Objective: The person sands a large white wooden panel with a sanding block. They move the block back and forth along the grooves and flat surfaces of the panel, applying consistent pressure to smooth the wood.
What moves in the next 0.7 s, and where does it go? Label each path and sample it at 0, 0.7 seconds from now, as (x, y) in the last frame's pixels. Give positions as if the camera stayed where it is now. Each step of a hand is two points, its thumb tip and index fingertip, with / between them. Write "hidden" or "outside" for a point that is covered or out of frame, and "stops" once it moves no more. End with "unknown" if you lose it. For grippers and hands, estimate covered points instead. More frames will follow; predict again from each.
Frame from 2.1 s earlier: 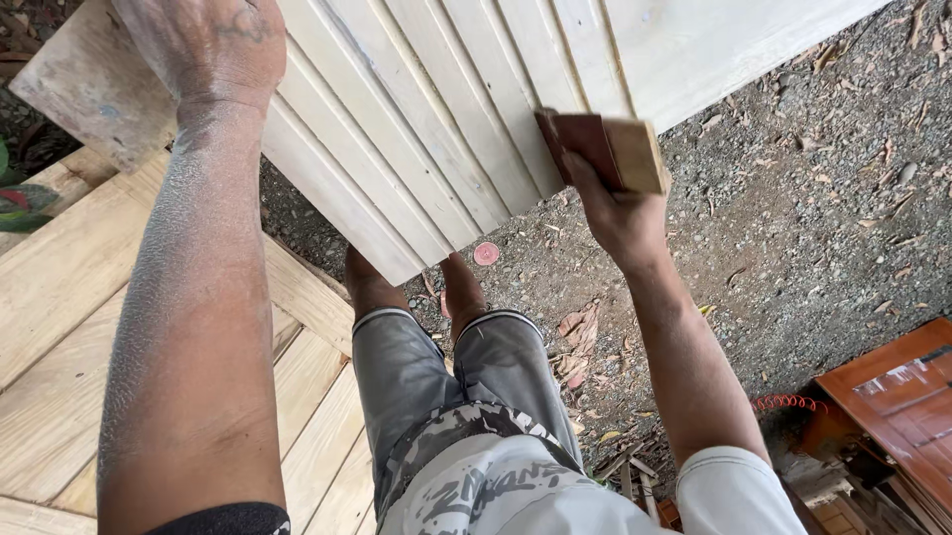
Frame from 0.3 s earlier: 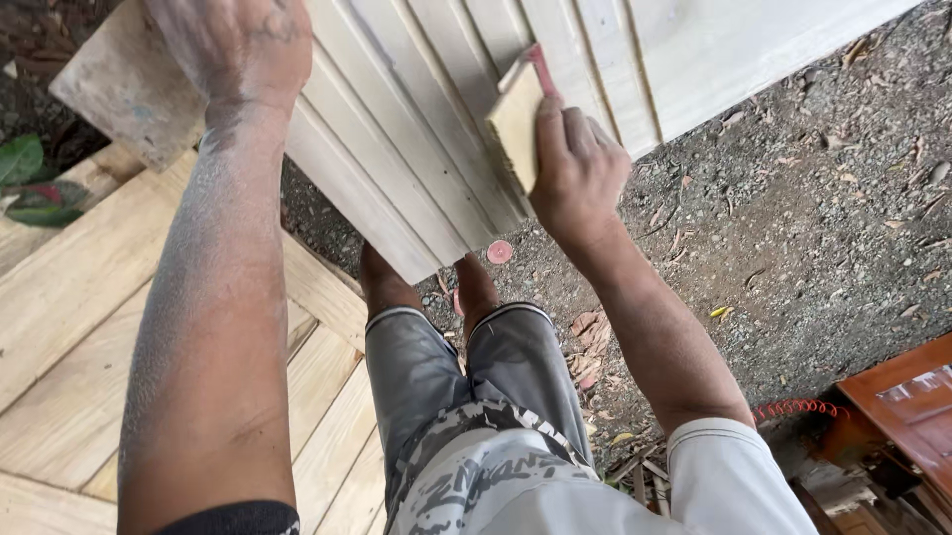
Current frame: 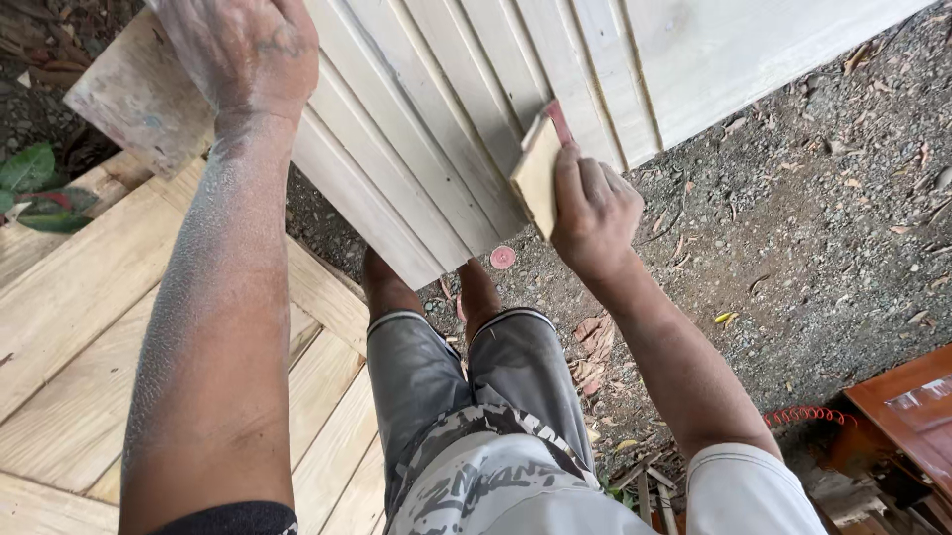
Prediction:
wooden sanding block with red sandpaper: (538, 166) (585, 229)
right hand: (565, 161)/(571, 136) (598, 247)/(614, 214)

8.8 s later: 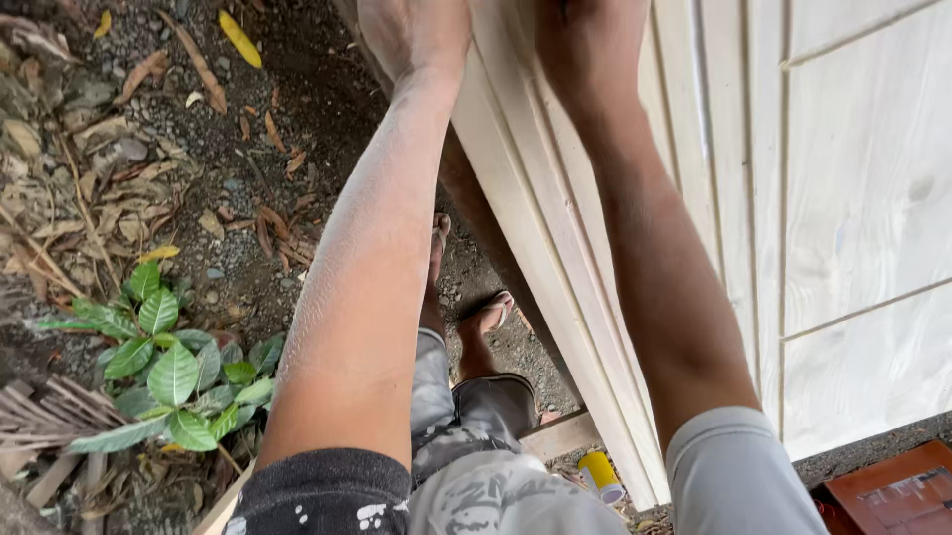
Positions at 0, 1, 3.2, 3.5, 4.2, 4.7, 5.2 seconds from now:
wooden sanding block with red sandpaper: hidden (593, 72) (616, 188) (572, 30) (691, 308) (668, 69) (657, 142)

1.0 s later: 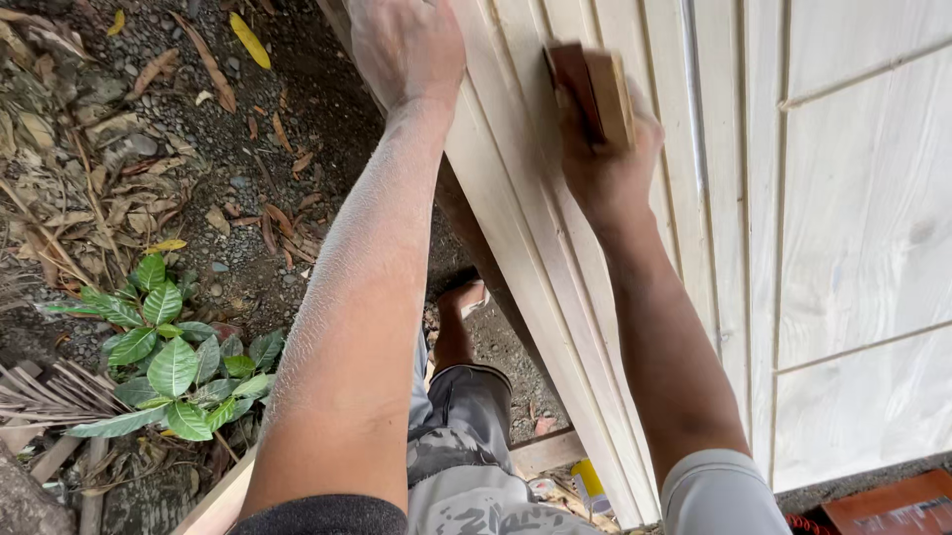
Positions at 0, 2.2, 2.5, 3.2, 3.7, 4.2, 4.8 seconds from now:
wooden sanding block with red sandpaper: (592, 94) (611, 215) (569, 53) (684, 336) (667, 99) (654, 171) (653, 209)
right hand: (571, 94)/(580, 76) (596, 194)/(600, 184) (553, 70)/(557, 58) (665, 324)/(674, 314) (635, 98)/(646, 76) (636, 167)/(643, 143) (637, 204)/(644, 169)

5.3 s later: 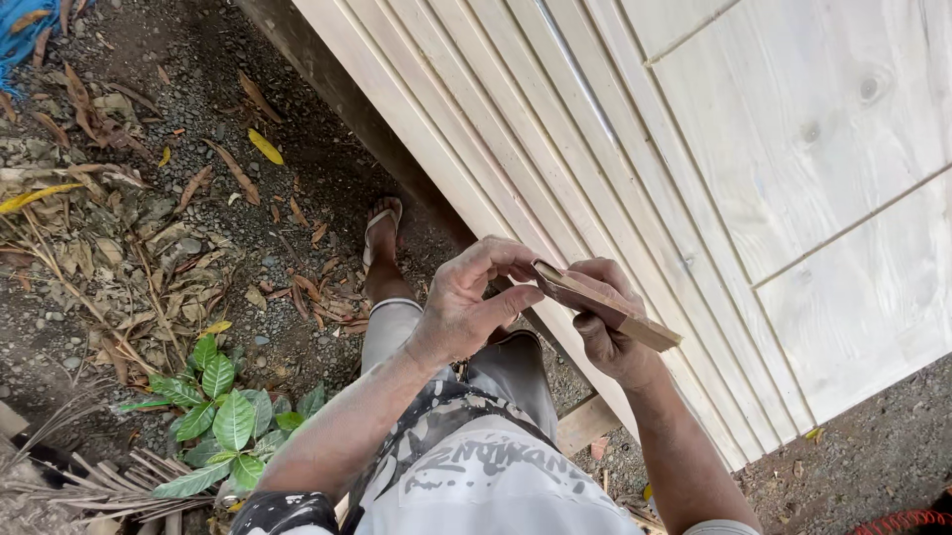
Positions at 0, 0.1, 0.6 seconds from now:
wooden sanding block with red sandpaper: (605, 305) (598, 311) (561, 319)
left hand: (530, 293)/(533, 263) (529, 292)/(530, 270) (502, 298)/(507, 283)
right hand: (577, 320)/(563, 271) (569, 332)/(558, 284) (615, 378)/(596, 314)

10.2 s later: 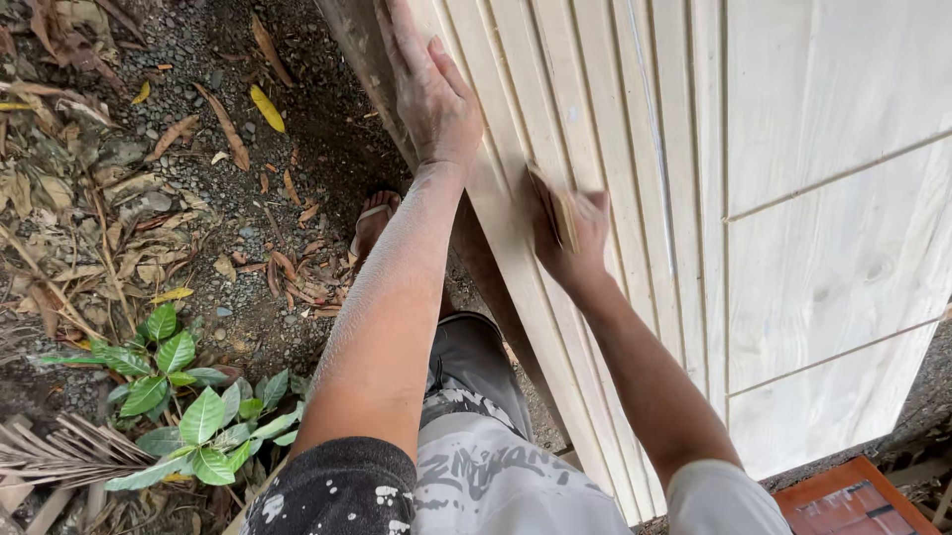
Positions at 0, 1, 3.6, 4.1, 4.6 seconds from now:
wooden sanding block with red sandpaper: (555, 208) (543, 124) (551, 194) (587, 397) (545, 271)
right hand: (543, 197)/(533, 170) (525, 114)/(518, 81) (546, 210)/(553, 200) (573, 375)/(577, 373) (537, 261)/(534, 252)

